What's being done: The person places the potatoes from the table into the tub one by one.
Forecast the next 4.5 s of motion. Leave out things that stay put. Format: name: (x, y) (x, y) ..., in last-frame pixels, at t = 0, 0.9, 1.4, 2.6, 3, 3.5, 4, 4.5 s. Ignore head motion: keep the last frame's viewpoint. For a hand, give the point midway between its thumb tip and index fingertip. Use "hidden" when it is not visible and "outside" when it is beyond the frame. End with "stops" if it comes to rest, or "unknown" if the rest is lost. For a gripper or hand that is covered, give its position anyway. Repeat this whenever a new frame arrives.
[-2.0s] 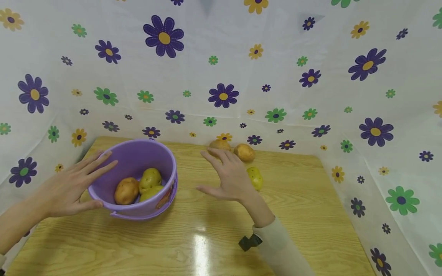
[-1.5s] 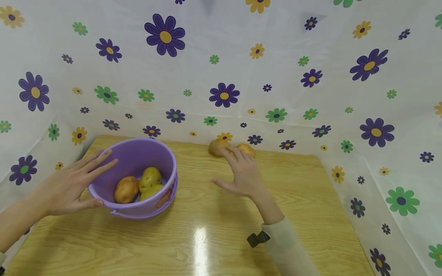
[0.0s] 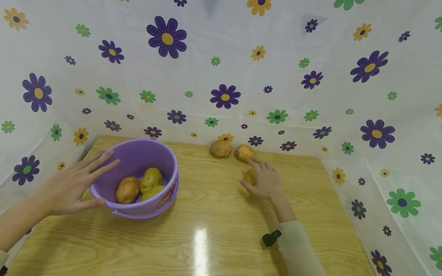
yellow-green potato: (251, 177) (251, 179) (251, 179) (238, 180) (232, 176) (223, 173) (215, 167) (208, 164)
right hand: (244, 169) (246, 174) (247, 175) (234, 177) (229, 175) (221, 170) (212, 166) (205, 162)

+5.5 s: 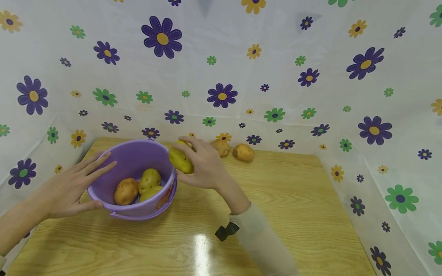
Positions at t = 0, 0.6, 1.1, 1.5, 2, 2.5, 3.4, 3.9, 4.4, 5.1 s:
yellow-green potato: (181, 159) (162, 163) (150, 166) (145, 169) (144, 172) (139, 185) stops
right hand: (177, 157) (160, 163) (148, 168) (142, 171) (142, 173) (141, 172) (165, 159) (180, 152) (192, 149) (199, 148)

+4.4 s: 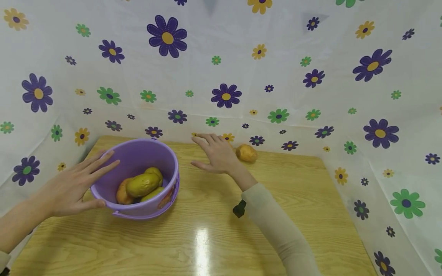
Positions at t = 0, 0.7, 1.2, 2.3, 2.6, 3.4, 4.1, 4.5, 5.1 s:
long brown potato: (223, 149) (223, 149) (223, 149) (218, 150) (217, 151) (217, 154) (213, 154) (210, 152) (204, 147)
right hand: (195, 149) (201, 148) (207, 150) (215, 152) (216, 153) (216, 156) (211, 155) (207, 152) (200, 148)

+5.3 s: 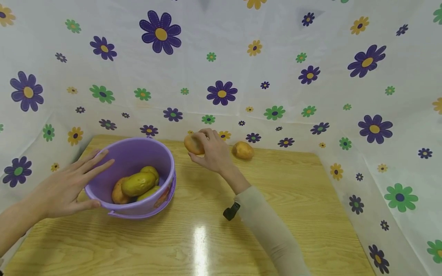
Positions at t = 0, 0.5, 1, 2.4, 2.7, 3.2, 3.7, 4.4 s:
long brown potato: (194, 144) (189, 142) (180, 142) (146, 163) (142, 169) (140, 175) (143, 180) (134, 195)
right hand: (194, 144) (187, 143) (179, 144) (145, 165) (141, 173) (139, 179) (139, 180) (149, 173)

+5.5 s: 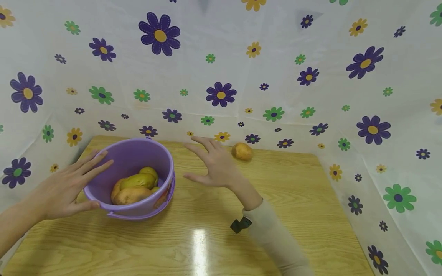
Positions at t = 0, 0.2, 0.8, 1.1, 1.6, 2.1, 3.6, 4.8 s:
right hand: (187, 159) (195, 156) (214, 153) (223, 150) (230, 150) (234, 150) (236, 151) (234, 155)

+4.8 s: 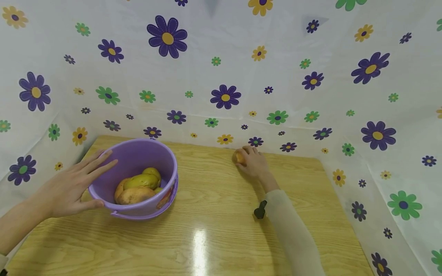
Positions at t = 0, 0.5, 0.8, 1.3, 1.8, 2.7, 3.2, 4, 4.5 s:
golden-brown potato: (240, 157) (235, 159) (231, 158) (225, 158) (221, 157) (210, 155) (203, 155) (185, 155) (171, 156)
right hand: (237, 157) (232, 158) (228, 158) (223, 158) (219, 156) (208, 154) (201, 154) (183, 157) (168, 159)

